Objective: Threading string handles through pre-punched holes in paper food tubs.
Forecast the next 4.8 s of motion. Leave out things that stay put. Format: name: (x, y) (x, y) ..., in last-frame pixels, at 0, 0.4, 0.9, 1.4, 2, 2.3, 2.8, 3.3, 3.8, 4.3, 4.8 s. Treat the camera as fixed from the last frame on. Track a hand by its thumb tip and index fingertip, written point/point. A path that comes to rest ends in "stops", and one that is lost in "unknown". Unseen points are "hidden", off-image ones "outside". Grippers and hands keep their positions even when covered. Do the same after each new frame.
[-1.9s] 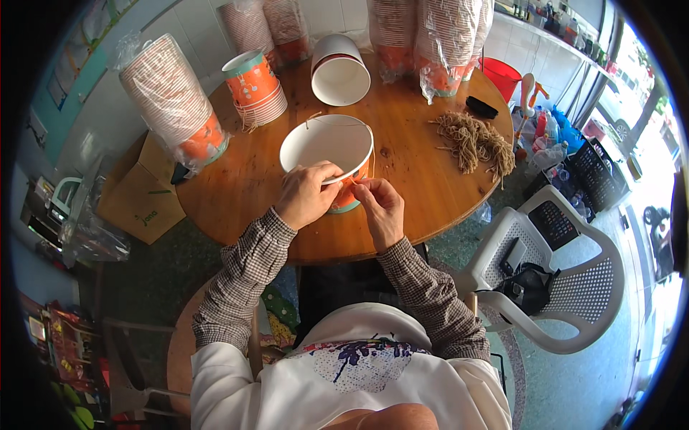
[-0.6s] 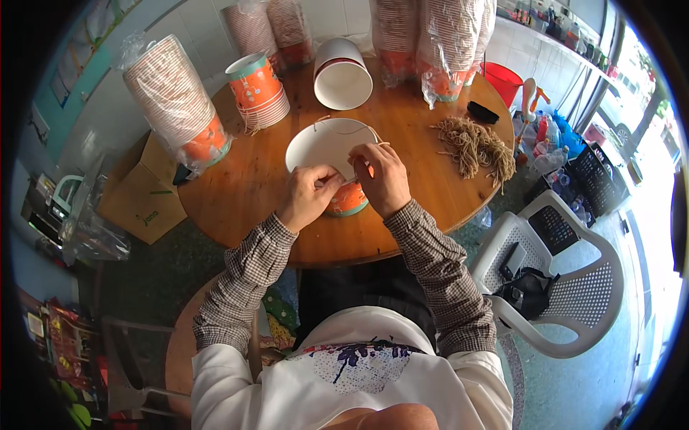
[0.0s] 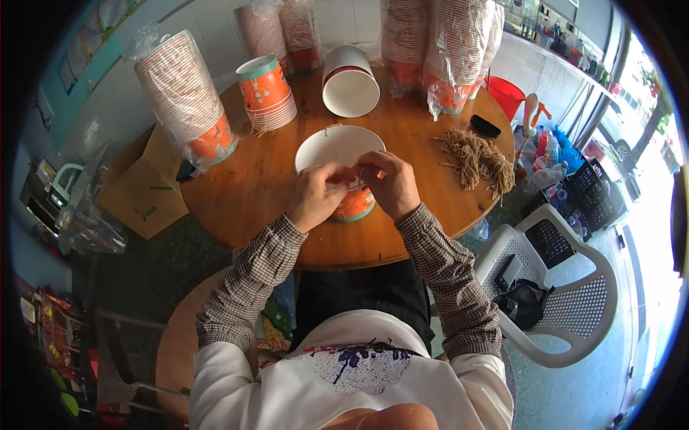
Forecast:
orange paper tub: (342, 168) (342, 168) (347, 172) (356, 173) (357, 170) (359, 170) (359, 176) (361, 179) (379, 183) stops
piece of tan string: (356, 175) (360, 173) (360, 169) (364, 171) (362, 173) (363, 174) (376, 181) (375, 177) (378, 177) (374, 182) (375, 183)
left hand: (348, 172)/(350, 171) (359, 172)/(357, 170) (357, 176)/(358, 176) (369, 181)/(369, 180) (365, 175)/(364, 179) (365, 174)/(364, 177) (364, 190)/(364, 188) (371, 173)/(375, 177) (375, 184)/(384, 184) (368, 180)/(376, 181) (364, 177)/(363, 173)
right hand: (363, 172)/(360, 166) (370, 170)/(368, 160) (370, 166)/(367, 159) (373, 157)/(372, 150) (379, 195)/(382, 184) (379, 193)/(379, 185) (395, 179)/(397, 176) (392, 184)/(390, 178) (383, 180)/(380, 169) (381, 188)/(382, 180) (382, 188)/(383, 183)

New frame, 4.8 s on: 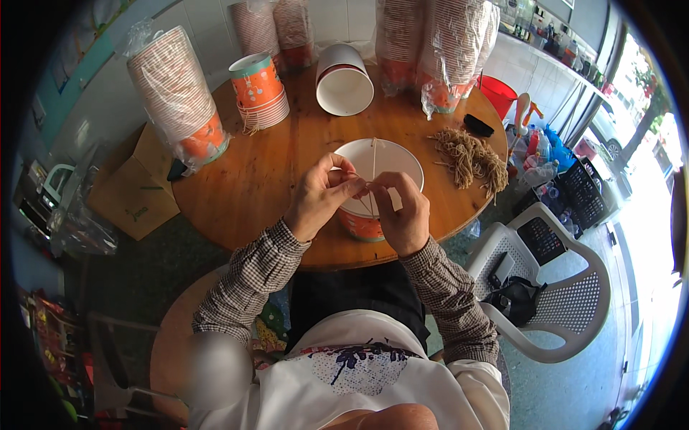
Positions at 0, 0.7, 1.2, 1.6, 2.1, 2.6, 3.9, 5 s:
orange paper tub: (375, 187) (367, 190) (368, 190) (368, 191) (368, 190) (367, 190) (377, 194) (397, 186)
piece of tan string: (371, 183) (369, 185) (364, 186) (365, 183) (368, 188) (371, 191) (382, 191) (435, 173)
left hand: (361, 177)/(359, 172) (361, 186)/(365, 181) (353, 179)/(361, 185) (359, 181)/(366, 184) (359, 189)/(361, 187) (355, 199)/(353, 196) (375, 199)/(371, 196) (390, 213)/(383, 209)
right hand: (379, 188)/(380, 183) (377, 188)/(379, 185) (371, 194)/(374, 184) (370, 193)/(372, 186) (376, 184)/(377, 180) (383, 183)/(385, 182) (392, 194)/(391, 182) (458, 160)/(460, 156)

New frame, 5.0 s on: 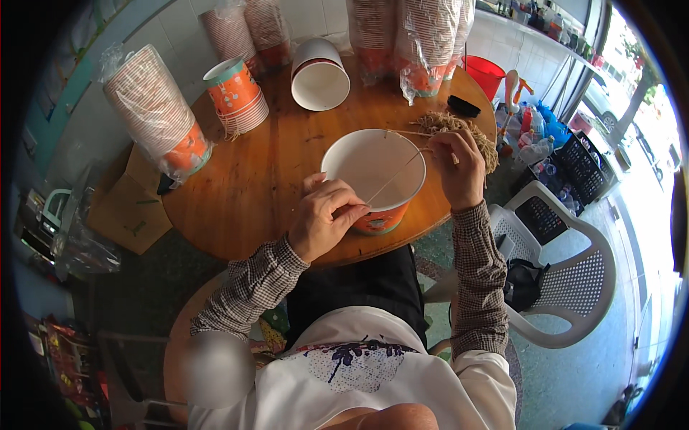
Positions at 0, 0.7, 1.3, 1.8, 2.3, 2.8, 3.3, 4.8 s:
orange paper tub: (374, 180) (343, 147) (227, 66) (233, 86) stops
orange paper tub: (320, 83) (320, 83) (320, 83) (320, 83) (320, 83) (320, 84) (297, 88) (251, 131)
piece of tan string: (409, 162) (321, 166) (223, 92) (234, 115) stops
left hand: (366, 208)/(359, 205) (305, 164)/(301, 157) (213, 91)/(215, 93) (239, 122)/(240, 128) (304, 112)/(297, 113) (302, 111)/(301, 111) (274, 115)/(277, 121) (327, 164)/(326, 166)
right hand: (435, 146)/(437, 141) (388, 217)/(381, 198) (385, 206)/(382, 193) (387, 201)/(384, 192) (384, 154)/(380, 149) (433, 118)/(433, 117) (424, 131)/(424, 131) (337, 165)/(341, 159)

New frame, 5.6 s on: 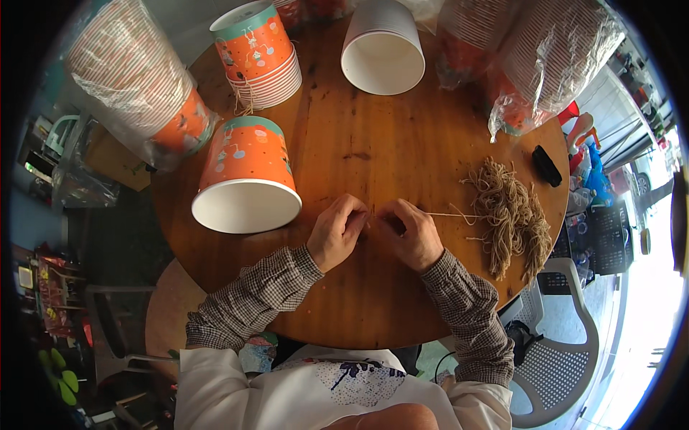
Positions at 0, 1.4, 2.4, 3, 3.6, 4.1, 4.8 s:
orange paper tub: (248, 177) (248, 177) (295, 166) (339, 154) (345, 160) (339, 158) (338, 160)
piece of tan string: (433, 214) (426, 209) (428, 203) (392, 218) (406, 225) (404, 219) (411, 209)
left hand: (366, 214)/(362, 210) (318, 206)/(312, 220) (365, 213)/(354, 178) (345, 210)/(352, 193) (345, 209)/(345, 190) (349, 206)/(339, 174) (352, 217)/(347, 184)
right hand: (382, 221)/(387, 215) (406, 190)/(405, 192) (391, 179)/(388, 179) (344, 236)/(343, 231) (354, 232)/(358, 228) (359, 213)/(363, 208) (353, 216)/(360, 205)

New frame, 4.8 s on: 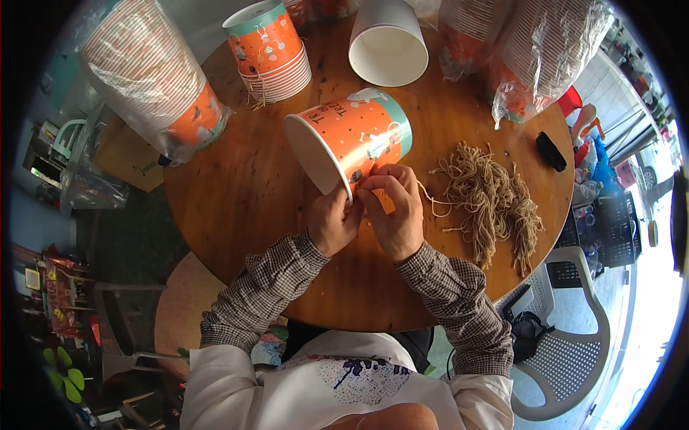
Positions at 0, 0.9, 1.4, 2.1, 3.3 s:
orange paper tub: (349, 140) (335, 133) (320, 138) (292, 154) (349, 130)
piece of tan string: (420, 187) (416, 190) (418, 188) (411, 189) (388, 190)
left hand: (363, 198)/(358, 165) (349, 179)/(352, 173) (360, 195)/(361, 190) (340, 182)/(342, 184) (333, 180)/(335, 176)
right hand: (364, 196)/(371, 184) (362, 194)/(368, 181) (363, 198)/(367, 173) (490, 155)/(492, 143) (367, 191)/(370, 185)

